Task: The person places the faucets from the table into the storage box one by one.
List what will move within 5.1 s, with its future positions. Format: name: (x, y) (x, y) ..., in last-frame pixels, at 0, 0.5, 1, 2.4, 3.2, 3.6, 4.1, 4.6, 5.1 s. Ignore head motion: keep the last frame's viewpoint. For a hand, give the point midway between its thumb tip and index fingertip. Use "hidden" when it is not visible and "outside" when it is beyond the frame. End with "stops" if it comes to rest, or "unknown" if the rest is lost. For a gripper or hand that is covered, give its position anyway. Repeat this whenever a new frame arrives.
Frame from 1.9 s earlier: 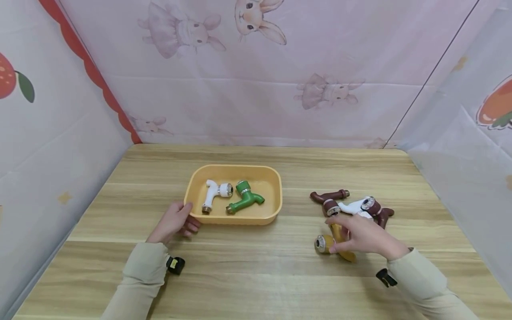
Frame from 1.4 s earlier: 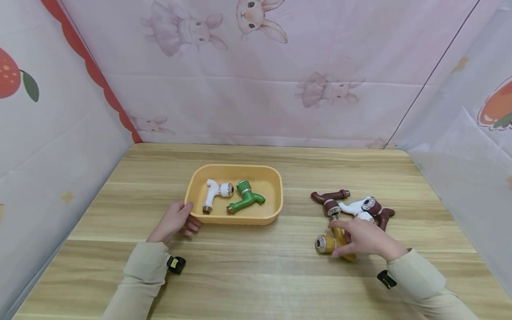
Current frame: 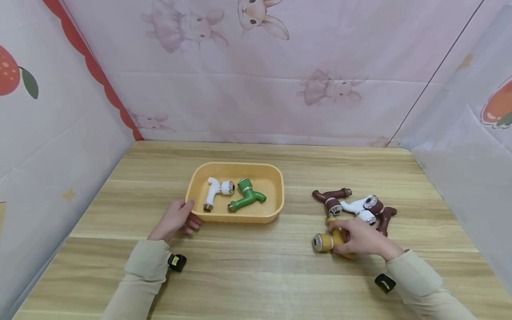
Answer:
yellow faucet: (336, 238) (334, 233) (333, 224) (316, 203) (298, 192) (289, 190) (280, 186) (274, 187) (268, 189)
right hand: (326, 240) (324, 235) (323, 226) (308, 206) (290, 196) (282, 192) (273, 188) (267, 189) (264, 190)

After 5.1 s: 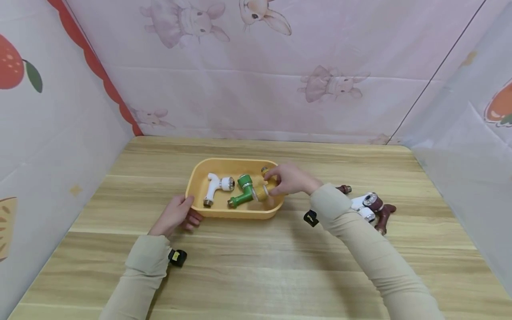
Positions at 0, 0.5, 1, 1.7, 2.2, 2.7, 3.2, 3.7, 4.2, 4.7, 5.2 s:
brown faucet: (342, 189) (342, 189) (342, 189) (342, 189) (342, 189) (342, 189) (342, 189) (342, 189) (342, 189) (342, 189) (331, 188)
right hand: (264, 187) (264, 191) (258, 190) (270, 185) (272, 180) (280, 179) (290, 184) (301, 188) (309, 192) (319, 191) (323, 189)

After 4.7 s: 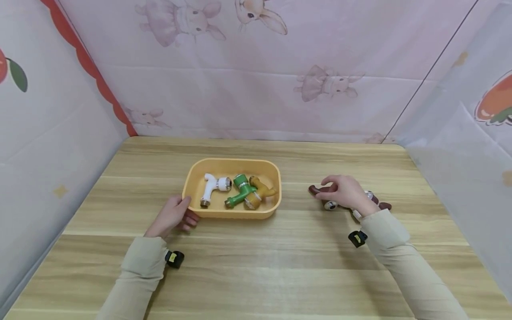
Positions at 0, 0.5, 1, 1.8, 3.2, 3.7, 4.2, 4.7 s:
brown faucet: (326, 191) (328, 191) (328, 189) (327, 190) (325, 176) (325, 174) (322, 170) (310, 170)
right hand: (316, 190) (320, 189) (318, 191) (318, 192) (320, 184) (321, 182) (319, 178) (308, 178)

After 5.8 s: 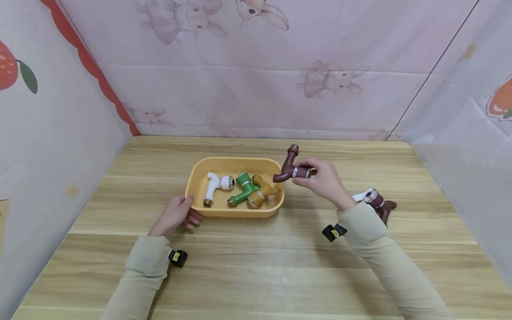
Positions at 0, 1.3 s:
brown faucet: (290, 169) (257, 159)
right hand: (290, 173) (258, 163)

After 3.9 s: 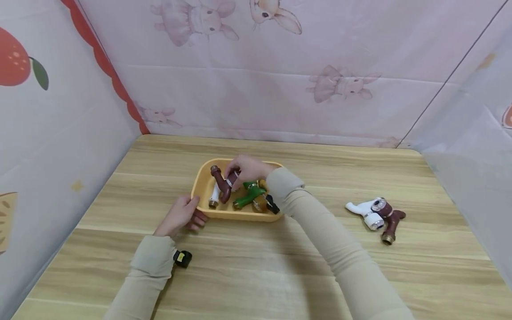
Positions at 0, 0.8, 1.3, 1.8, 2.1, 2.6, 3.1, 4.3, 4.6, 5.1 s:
brown faucet: (224, 184) (225, 186) (226, 188) (224, 193) stops
right hand: (226, 184) (226, 184) (228, 182) (233, 181) (238, 181) (241, 177) (252, 175) (278, 182) (287, 184) (312, 185)

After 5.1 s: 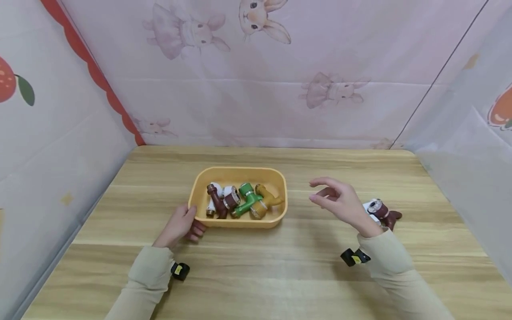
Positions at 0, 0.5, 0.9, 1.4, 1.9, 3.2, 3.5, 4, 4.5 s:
right hand: (307, 190) (333, 194) (352, 198) (374, 198) (389, 200) (384, 215) stops

